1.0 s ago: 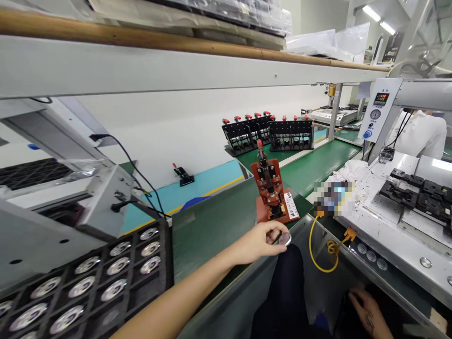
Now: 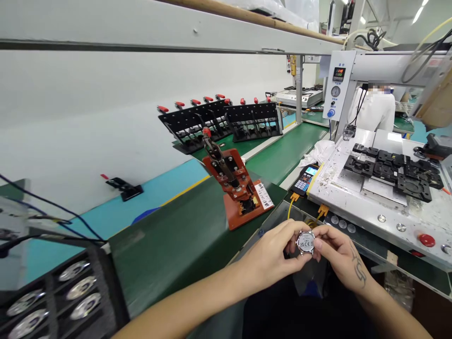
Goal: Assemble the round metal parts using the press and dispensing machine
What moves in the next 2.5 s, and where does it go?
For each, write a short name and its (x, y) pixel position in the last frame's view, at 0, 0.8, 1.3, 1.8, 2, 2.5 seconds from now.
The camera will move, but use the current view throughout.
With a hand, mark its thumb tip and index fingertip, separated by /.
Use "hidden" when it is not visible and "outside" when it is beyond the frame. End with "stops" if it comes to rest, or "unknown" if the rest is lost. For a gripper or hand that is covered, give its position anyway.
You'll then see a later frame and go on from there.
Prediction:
round silver metal watch case: (306, 242) outside outside outside outside hidden
left hand: (305, 255)/(309, 238) outside outside outside/(125, 315) outside/(285, 308) (292, 259)/(285, 240)

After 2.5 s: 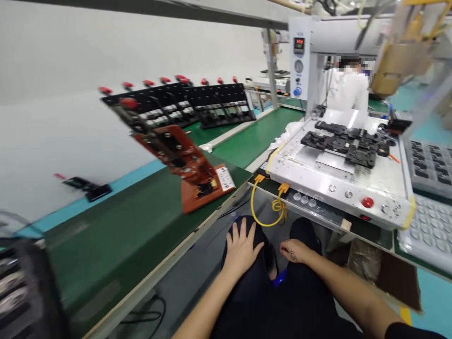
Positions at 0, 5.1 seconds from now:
left hand: (259, 242)/(254, 224) (259, 222)/(257, 218)
right hand: (277, 254)/(280, 254) (342, 269)/(339, 273)

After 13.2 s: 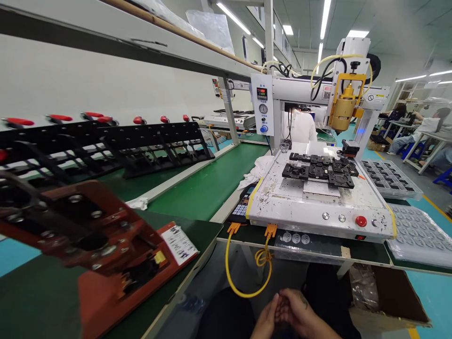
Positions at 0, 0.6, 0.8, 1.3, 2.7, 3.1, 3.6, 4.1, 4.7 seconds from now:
right hand: (280, 290)/(277, 302) (288, 281)/(286, 291) (284, 286)/(281, 297) (284, 285)/(282, 296) (284, 285)/(282, 294) (284, 285)/(281, 295) (284, 285)/(281, 296) (279, 290)/(276, 304) (280, 288)/(277, 300)

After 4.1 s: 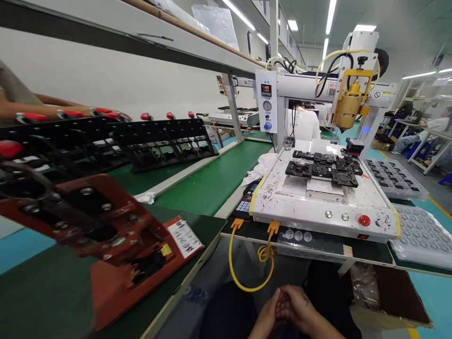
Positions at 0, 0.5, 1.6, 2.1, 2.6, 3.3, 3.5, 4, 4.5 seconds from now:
left hand: (279, 288)/(290, 295) (278, 289)/(289, 295) (280, 294)/(291, 301) (278, 293)/(289, 301) (280, 295)/(291, 304) (282, 294)/(292, 301) stops

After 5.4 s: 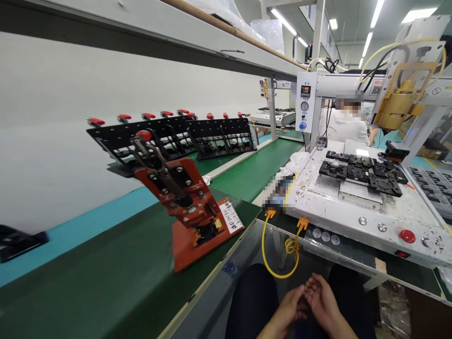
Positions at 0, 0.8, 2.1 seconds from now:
left hand: (303, 285)/(310, 293) (298, 277)/(293, 306) unknown
right hand: (311, 274)/(312, 281) (297, 281)/(289, 307) (295, 304)/(287, 305)

